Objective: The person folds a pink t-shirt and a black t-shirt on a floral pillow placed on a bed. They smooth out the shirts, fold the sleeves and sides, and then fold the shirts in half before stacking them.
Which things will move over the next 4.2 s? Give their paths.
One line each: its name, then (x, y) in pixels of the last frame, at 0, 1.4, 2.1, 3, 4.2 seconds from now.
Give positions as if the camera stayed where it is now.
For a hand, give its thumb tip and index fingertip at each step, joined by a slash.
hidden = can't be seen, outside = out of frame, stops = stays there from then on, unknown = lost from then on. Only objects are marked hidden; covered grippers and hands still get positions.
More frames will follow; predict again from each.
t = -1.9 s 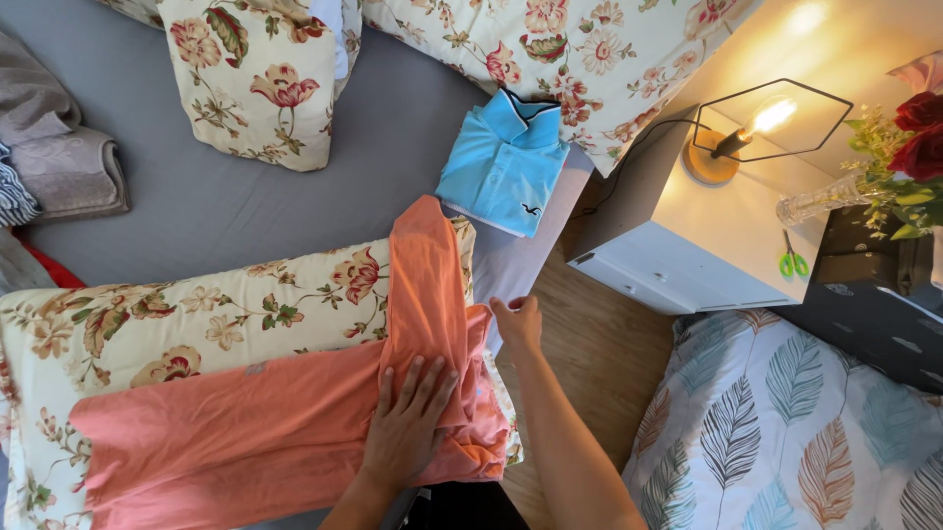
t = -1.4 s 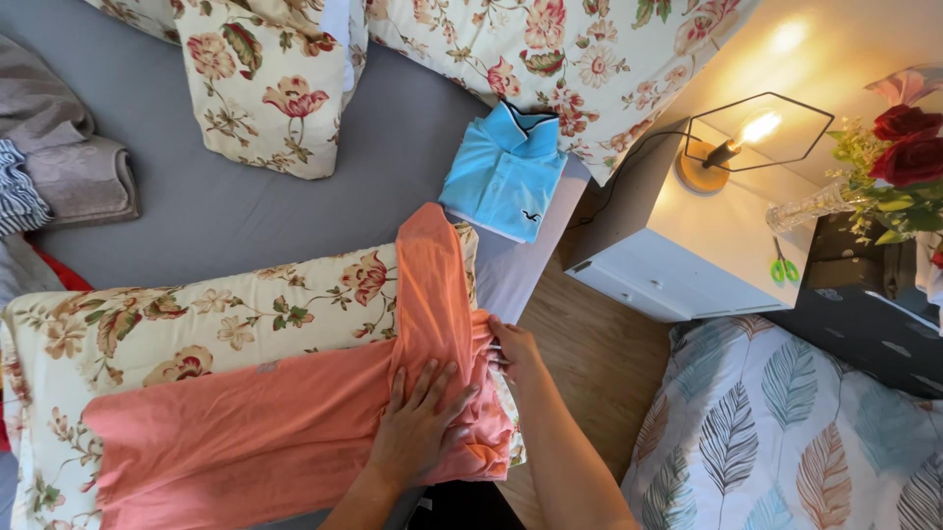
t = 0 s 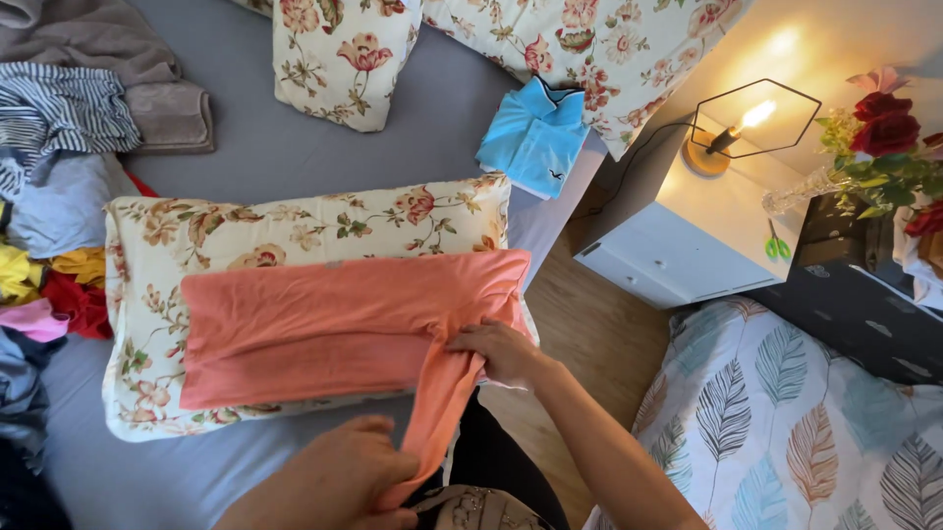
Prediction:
left hand: (407, 520)/(377, 504) (206, 301)/(187, 280) (220, 304)/(203, 309) (229, 315)/(244, 332) (205, 326)/(195, 321)
right hand: (487, 368)/(451, 347) (484, 282)/(484, 274) (444, 346)/(432, 336) (480, 296)/(495, 291) (363, 372)/(366, 323)

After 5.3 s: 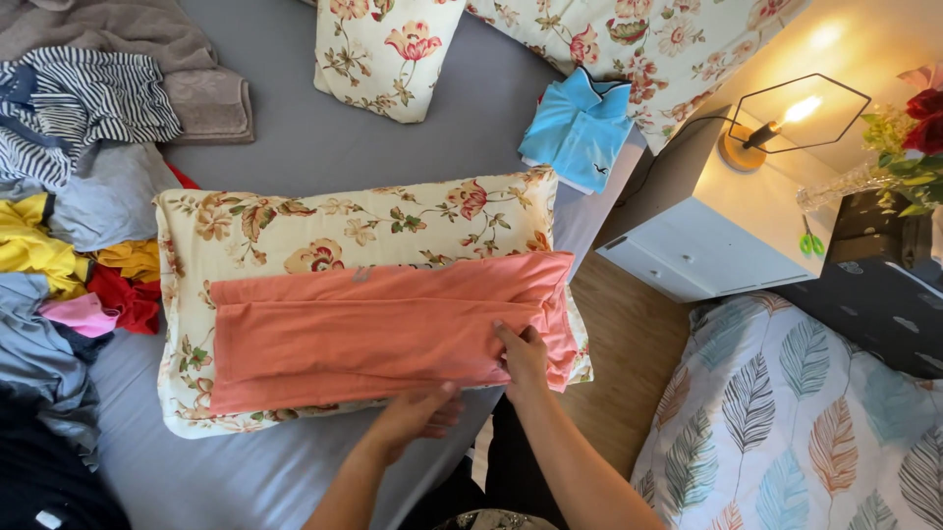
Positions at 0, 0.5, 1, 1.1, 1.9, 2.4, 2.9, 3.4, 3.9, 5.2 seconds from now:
pink t-shirt: (390, 333) (378, 341) (379, 325) (379, 322) (381, 315) (375, 332) (371, 330) (369, 331) (375, 322) (385, 321)
left hand: (445, 388)/(459, 397) (453, 371)/(479, 380) (280, 326)/(306, 309) (246, 309)/(273, 298) (227, 305)/(231, 300) (230, 366)/(234, 355) (217, 297)/(220, 332) (220, 299)/(204, 315) (443, 367)/(448, 331) (470, 379)/(495, 356)
right hand: (501, 324)/(504, 325) (487, 328)/(483, 326) (515, 298)/(526, 286) (514, 275)/(525, 262) (500, 274)/(508, 265) (525, 340)/(531, 326) (522, 240)/(527, 245) (547, 228)/(547, 247) (558, 235)/(576, 213) (482, 387)/(467, 371)

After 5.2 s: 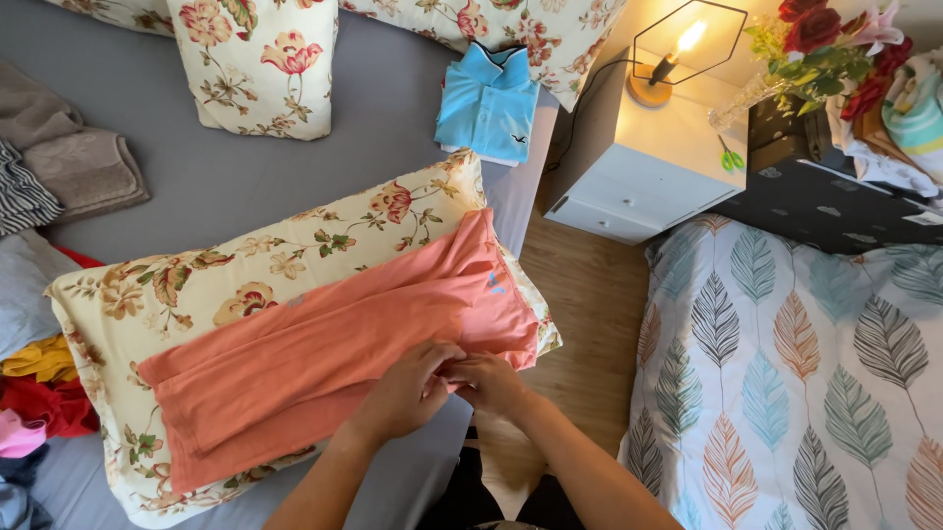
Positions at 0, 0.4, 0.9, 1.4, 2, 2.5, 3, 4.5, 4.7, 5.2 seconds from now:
pink t-shirt: (342, 350) (353, 349) (339, 377) (335, 345) (337, 342) (345, 334) (353, 330) (401, 318) (347, 317) (400, 311)
left hand: (442, 387)/(461, 358) (352, 428)/(352, 419) (229, 513)/(236, 498) (177, 405)/(178, 396) (184, 414)/(174, 432) (207, 404)/(177, 424) (222, 409)/(196, 385) (326, 338)/(314, 340) (253, 323)/(232, 318) (364, 324)/(354, 298)
right hand: (460, 390)/(441, 379) (482, 413)/(462, 405) (484, 390)/(461, 374) (449, 304)/(447, 292) (525, 359)/(517, 328) (549, 321)/(541, 322) (321, 399)/(314, 357) (398, 317)/(408, 283) (378, 303)/(391, 285) (435, 304)/(431, 290)

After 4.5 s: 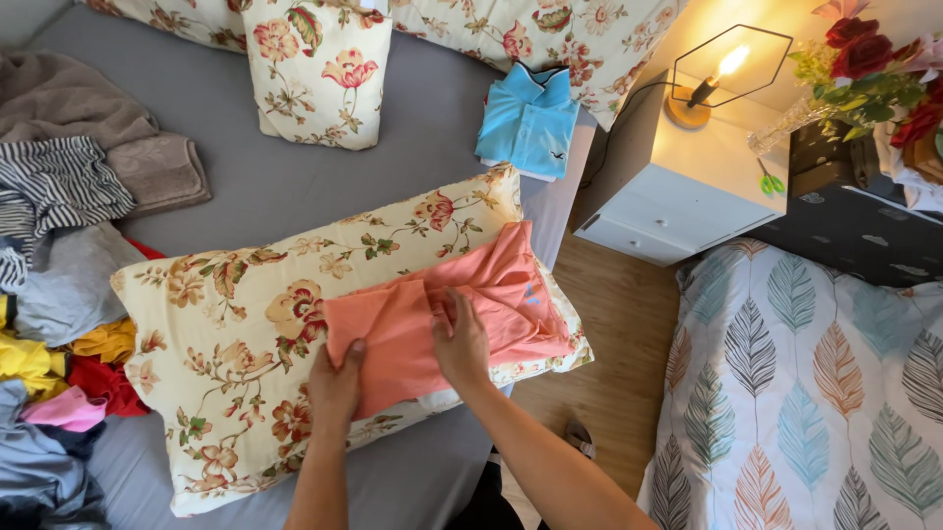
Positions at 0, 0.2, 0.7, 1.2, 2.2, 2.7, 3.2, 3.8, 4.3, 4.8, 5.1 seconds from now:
pink t-shirt: (435, 324) (387, 321) (443, 317) (449, 320) (422, 306) (422, 306) (433, 315) (435, 317) (439, 319) (454, 326) (515, 243)
left hand: (363, 341)/(350, 342) (298, 323)/(277, 318) (408, 328)/(397, 302) (417, 341)/(410, 322) (360, 323)/(352, 333) (352, 296)/(364, 305) (396, 342)/(401, 334) (391, 311)/(374, 307) (393, 310)/(380, 310) (413, 348)/(402, 352) (457, 272)/(453, 270)
right hand: (433, 323)/(443, 290) (416, 308)/(427, 291) (471, 311)/(466, 297) (481, 285)/(461, 312) (478, 285)/(482, 280) (464, 255)/(462, 239) (484, 315)/(489, 307) (470, 297)/(486, 293) (468, 290)/(477, 289) (481, 317)/(477, 329) (542, 275)/(531, 262)

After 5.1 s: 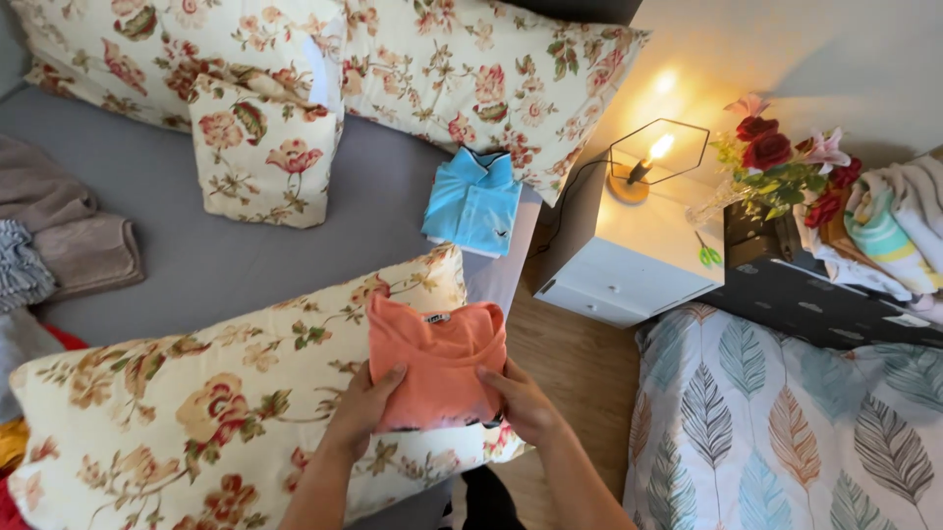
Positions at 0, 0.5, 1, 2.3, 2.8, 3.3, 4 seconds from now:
pink t-shirt: (436, 365) (473, 219) (468, 241) (489, 163) stops
floral pillow: (258, 412) (258, 412) (258, 412) (258, 412) (321, 395) (267, 438) (237, 462)
left hand: (397, 370)/(398, 363) (446, 217)/(429, 190) (439, 234)/(419, 218) (409, 308)/(395, 290) (299, 439)/(274, 401) (177, 524)/outside outside
right hand: (484, 372)/(477, 352) (509, 240)/(528, 207) (501, 266)/(523, 248) (434, 300)/(442, 272) (396, 404)/(410, 358) (367, 468)/(321, 448) outside

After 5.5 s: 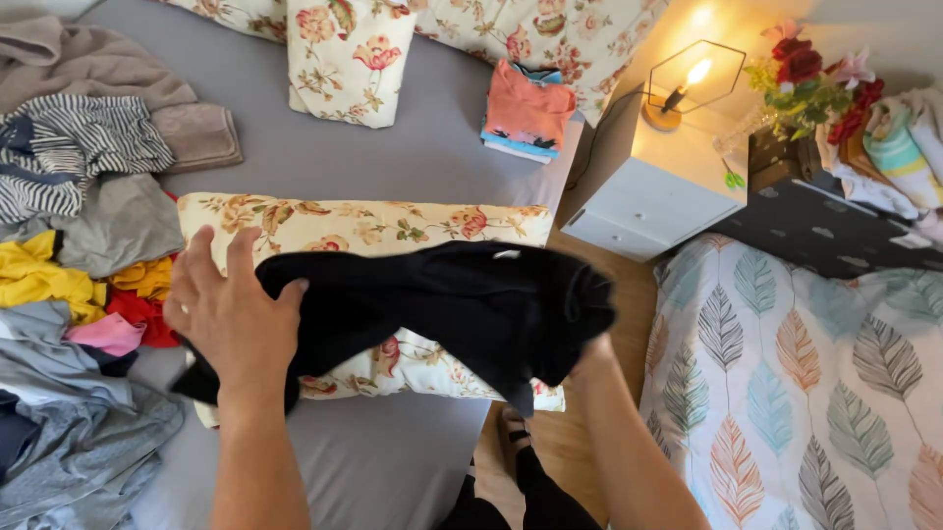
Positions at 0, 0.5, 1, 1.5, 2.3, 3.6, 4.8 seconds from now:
black t-shirt: (420, 309) (368, 316) (376, 324) (380, 321) (379, 312) (361, 338) (338, 348)
left hand: (304, 292)/(258, 239) (519, 357)/(506, 355) (525, 433)/(518, 412) (415, 448)/(403, 426) (400, 481)/(383, 465) (395, 246)/(408, 238) (389, 350)/(400, 380)
right hand: (559, 299)/(519, 306) (541, 329)/(514, 347) (530, 409)/(514, 391) (517, 399)/(503, 381) (498, 430)/(505, 423) (491, 271)/(486, 258) (466, 327)/(445, 310)

